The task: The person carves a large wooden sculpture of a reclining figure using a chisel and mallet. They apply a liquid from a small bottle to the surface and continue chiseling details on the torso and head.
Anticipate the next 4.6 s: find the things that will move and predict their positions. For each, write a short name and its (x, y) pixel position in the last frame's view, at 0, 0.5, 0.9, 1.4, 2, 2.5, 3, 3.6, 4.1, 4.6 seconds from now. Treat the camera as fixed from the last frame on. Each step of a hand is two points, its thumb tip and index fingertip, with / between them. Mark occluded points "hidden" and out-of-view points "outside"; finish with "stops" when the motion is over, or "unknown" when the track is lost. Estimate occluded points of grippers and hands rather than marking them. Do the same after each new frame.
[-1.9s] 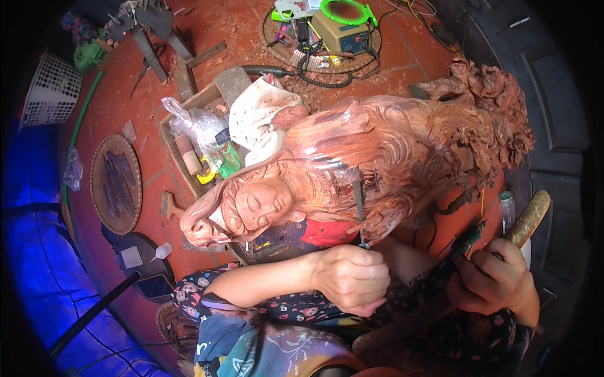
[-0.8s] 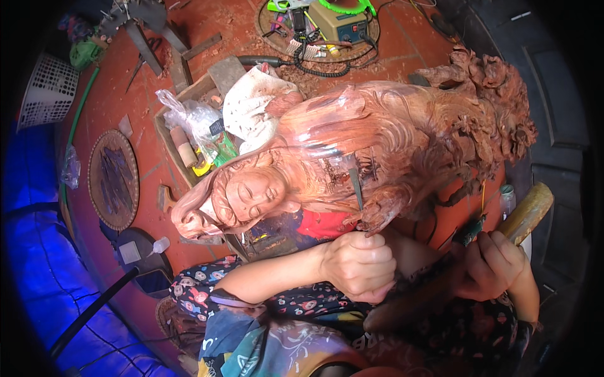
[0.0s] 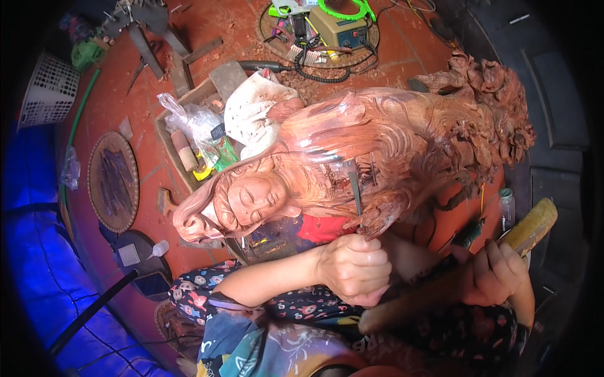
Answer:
metal chisel with wooden handle: (359, 209) (352, 204) (332, 265) (329, 254) (349, 234) (343, 230) (345, 225) (345, 220) (340, 218) (330, 224)
long wooden mallet stick: (459, 282) (468, 292) (465, 358) (459, 359) (458, 347) (457, 347) (454, 349) (448, 350) (436, 358) (429, 357)
left hand: (377, 279)/(376, 275) (373, 276)/(368, 271) (372, 321)/(367, 307) (359, 339)/(353, 326) (363, 321)/(355, 304) (348, 325)/(347, 307) (354, 324)/(355, 304) (348, 319)/(352, 302) (338, 319)/(339, 298) (311, 330)/(318, 302)
right hand: (466, 240)/(473, 265) (477, 252)/(482, 280) (488, 311)/(493, 338) (478, 310)/(486, 341) (484, 293)/(481, 331) (481, 294)/(480, 331) (476, 299)/(477, 330) (477, 301)/(486, 327) (470, 315)/(482, 324) (465, 313)/(469, 331)

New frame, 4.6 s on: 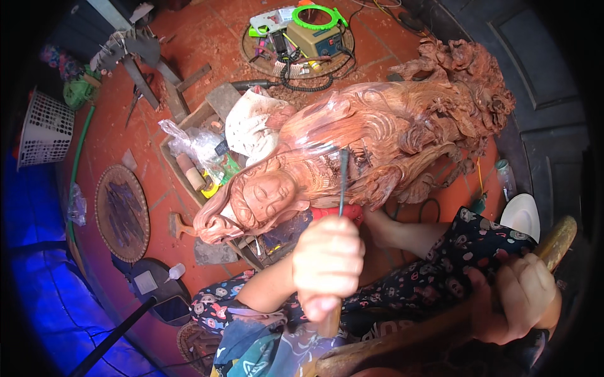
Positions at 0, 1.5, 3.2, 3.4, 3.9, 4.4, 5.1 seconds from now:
metal chisel with wooden handle: (342, 205) (342, 189) (361, 200) (362, 198) (361, 197) stops
long wooden mallet stick: (458, 320) (434, 347) (469, 264) (468, 260) (471, 259) (472, 252) (471, 248)
left hand: (339, 308)/(341, 283) (313, 274)/(319, 269) (401, 271)/(387, 262) (402, 269)/(390, 261) (404, 263)/(392, 257) (408, 257)/(395, 253) (407, 256)/(395, 252)
right hand: (484, 272)/(490, 284) (470, 292)/(468, 302) (479, 250)/(468, 253) (477, 246)/(467, 248) (480, 216)/(475, 250) (479, 208)/(481, 234) (482, 213)/(486, 222)

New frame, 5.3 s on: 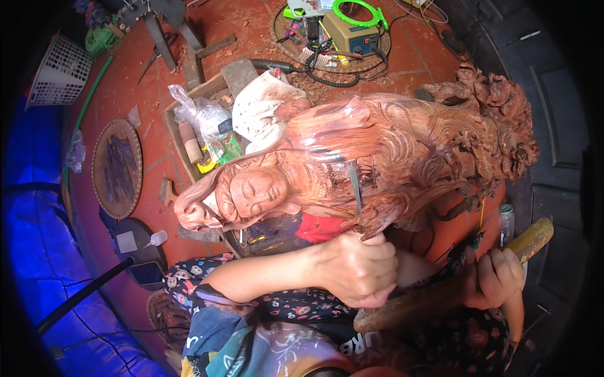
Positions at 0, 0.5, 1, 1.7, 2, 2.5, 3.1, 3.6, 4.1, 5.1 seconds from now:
long wooden mallet stick: (455, 292) (453, 291) (448, 296) (444, 299) (443, 300) (441, 302) (446, 298) (444, 298) (442, 294) (441, 291)
left hand: (388, 283)/(377, 276) (385, 280)/(374, 273) (367, 296)/(355, 287) (370, 289)/(361, 280) (372, 292)/(363, 283) (373, 287)/(362, 281) (374, 287)/(359, 282) (374, 289)/(361, 281) (374, 290)/(367, 281) (380, 291)/(371, 279)
right hand: (475, 261)/(475, 271) (476, 250)/(476, 269) (471, 254)/(466, 273) (464, 255)/(460, 280) (460, 256)/(458, 281) (463, 255)/(460, 279) (472, 258)/(469, 281) (465, 256)/(464, 274) (460, 251)/(460, 270) (457, 250)/(458, 266)

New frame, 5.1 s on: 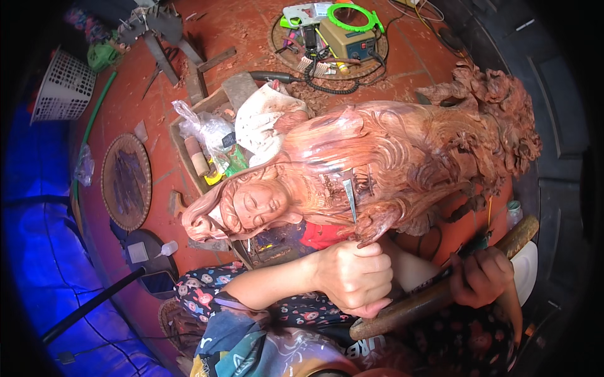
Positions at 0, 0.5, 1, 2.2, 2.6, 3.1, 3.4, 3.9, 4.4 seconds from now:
metal chisel with wooden handle: (355, 219) (358, 218) (354, 216) (329, 245) (356, 219) (355, 218) (318, 255) (322, 225) (323, 209)
long wooden mallet stick: (445, 293) (449, 299) (455, 298) (448, 301) (447, 296) (450, 298) (445, 293) (440, 285) (439, 282)
left hand: (384, 295)/(374, 284) (386, 294)/(374, 287) (385, 287)/(371, 283) (368, 307)/(363, 297) (379, 299)/(365, 291) (380, 293)/(367, 288) (350, 310)/(347, 289) (324, 190)/(317, 172) (332, 185)/(330, 168)
right hand: (461, 252)/(461, 268) (463, 260)/(464, 275) (470, 260)/(475, 262) (469, 258)/(472, 267) (467, 256)/(469, 267) (470, 251)/(473, 266) (464, 249)/(468, 265) (456, 246)/(458, 261) (456, 246)/(456, 258)

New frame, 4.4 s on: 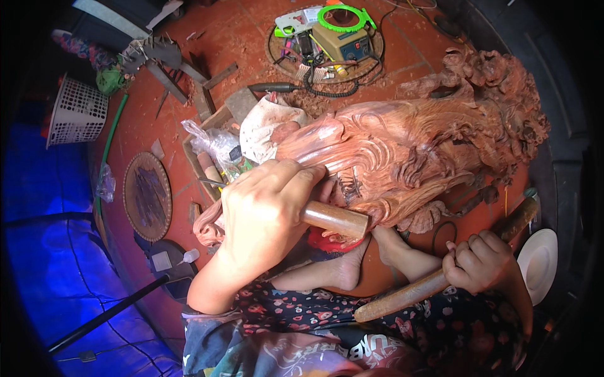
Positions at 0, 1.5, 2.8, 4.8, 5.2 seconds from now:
metal chisel with wooden handle: (313, 213) (338, 300) hidden (417, 140) (397, 137)
long wooden mallet stick: (444, 280) (472, 254) (544, 267) outside outside
left hand: (322, 189)/(317, 174) (339, 313)/(343, 294) (426, 337)/(414, 318) (464, 52)/(426, 32) (480, 54)/(457, 48)
right hand: (461, 242)/(460, 255) (497, 250)/(504, 217) (516, 228)/(542, 218) (477, 13)/outside (488, 32)/(469, 12)

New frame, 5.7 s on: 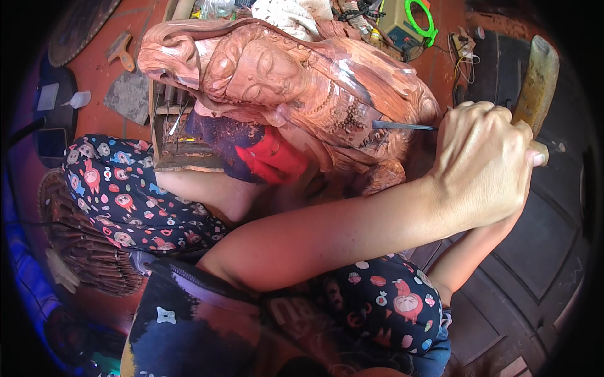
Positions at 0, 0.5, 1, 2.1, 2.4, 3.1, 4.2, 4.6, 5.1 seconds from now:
metal chisel with wooden handle: (427, 128) (430, 124) (426, 124) (421, 136) (420, 135) (430, 142) (420, 139) stops
long wooden mallet stick: (528, 118) (546, 125) (552, 127) (523, 216) (524, 221) (539, 215) (523, 224) (525, 221) (526, 226)
left hand: (529, 157)/(515, 149) (533, 161)/(516, 150) (530, 156)/(511, 147) (509, 183)/(500, 179) (511, 185)/(501, 180) (527, 204)/(499, 185) (522, 188)/(494, 174) (523, 188)/(494, 173) (526, 191)/(498, 171)
right hand: (507, 160)/(512, 140) (502, 177)/(511, 156) (508, 185)/(518, 164) (478, 220)/(504, 212) (478, 223)/(503, 215) (479, 222)/(500, 210) (479, 222)/(501, 216) (478, 223)/(502, 215) (478, 228)/(504, 218)

